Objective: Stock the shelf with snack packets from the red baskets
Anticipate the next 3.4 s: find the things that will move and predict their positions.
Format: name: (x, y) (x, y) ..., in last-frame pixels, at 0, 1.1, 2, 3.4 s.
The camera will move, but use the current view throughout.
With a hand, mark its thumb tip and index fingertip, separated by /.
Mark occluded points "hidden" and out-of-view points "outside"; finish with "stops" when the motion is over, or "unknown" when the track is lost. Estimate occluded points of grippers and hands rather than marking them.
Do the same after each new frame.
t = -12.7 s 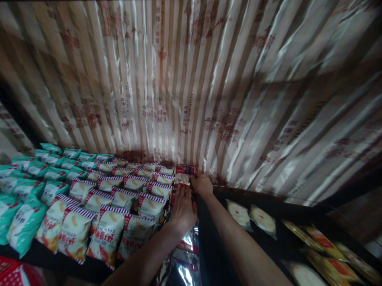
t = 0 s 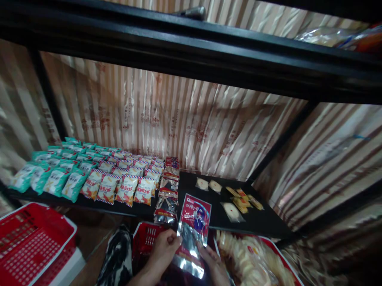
red and silver snack packet: (192, 235) (174, 176) (171, 173) (171, 166)
left hand: (182, 235)/(177, 244) (170, 187)/(167, 180) (167, 184)/(167, 178) (168, 192)/(172, 185)
right hand: (199, 243)/(193, 244) (182, 173)/(183, 171) (179, 173)/(178, 172) (163, 171)/(167, 166)

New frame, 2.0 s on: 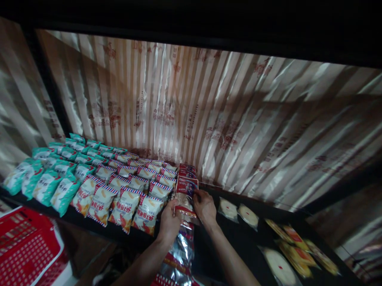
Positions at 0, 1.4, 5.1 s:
red and silver snack packet: (186, 197) (185, 185) (185, 187)
left hand: (179, 211)/(178, 201) (179, 227)/(185, 215) outside
right hand: (197, 195)/(194, 191) (175, 188)/(180, 180) outside

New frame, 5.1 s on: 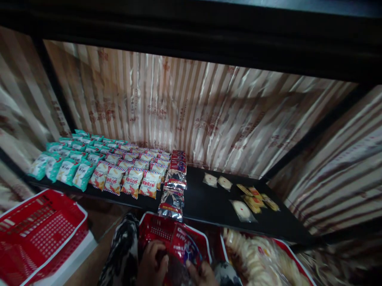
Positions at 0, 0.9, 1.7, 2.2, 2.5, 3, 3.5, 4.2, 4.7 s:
red and silver snack packet: (181, 257) (188, 221) (179, 186) (177, 182) (177, 183) (175, 183) (176, 182) (176, 181) (178, 166)
left hand: (167, 254)/(166, 254) (181, 228)/(179, 222) (172, 192)/(170, 184) unknown
right hand: (186, 257)/(183, 264) (197, 224)/(194, 219) (187, 186)/(188, 182) (185, 185)/(185, 181) (184, 185)/(184, 182) (184, 185)/(183, 182) (183, 185)/(183, 182) (183, 188)/(183, 183) (182, 168)/(180, 164)

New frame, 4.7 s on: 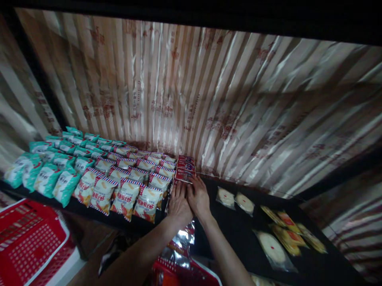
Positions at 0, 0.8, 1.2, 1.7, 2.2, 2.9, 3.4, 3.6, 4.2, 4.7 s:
red and silver snack packet: (184, 181) (185, 174) stops
right hand: (191, 186)/(188, 179) (178, 170)/(180, 164) (178, 171)/(180, 165) (178, 172)/(179, 167) (177, 173)/(179, 166) (178, 173)/(179, 167) (179, 169)/(178, 166) (180, 168)/(180, 164) stops

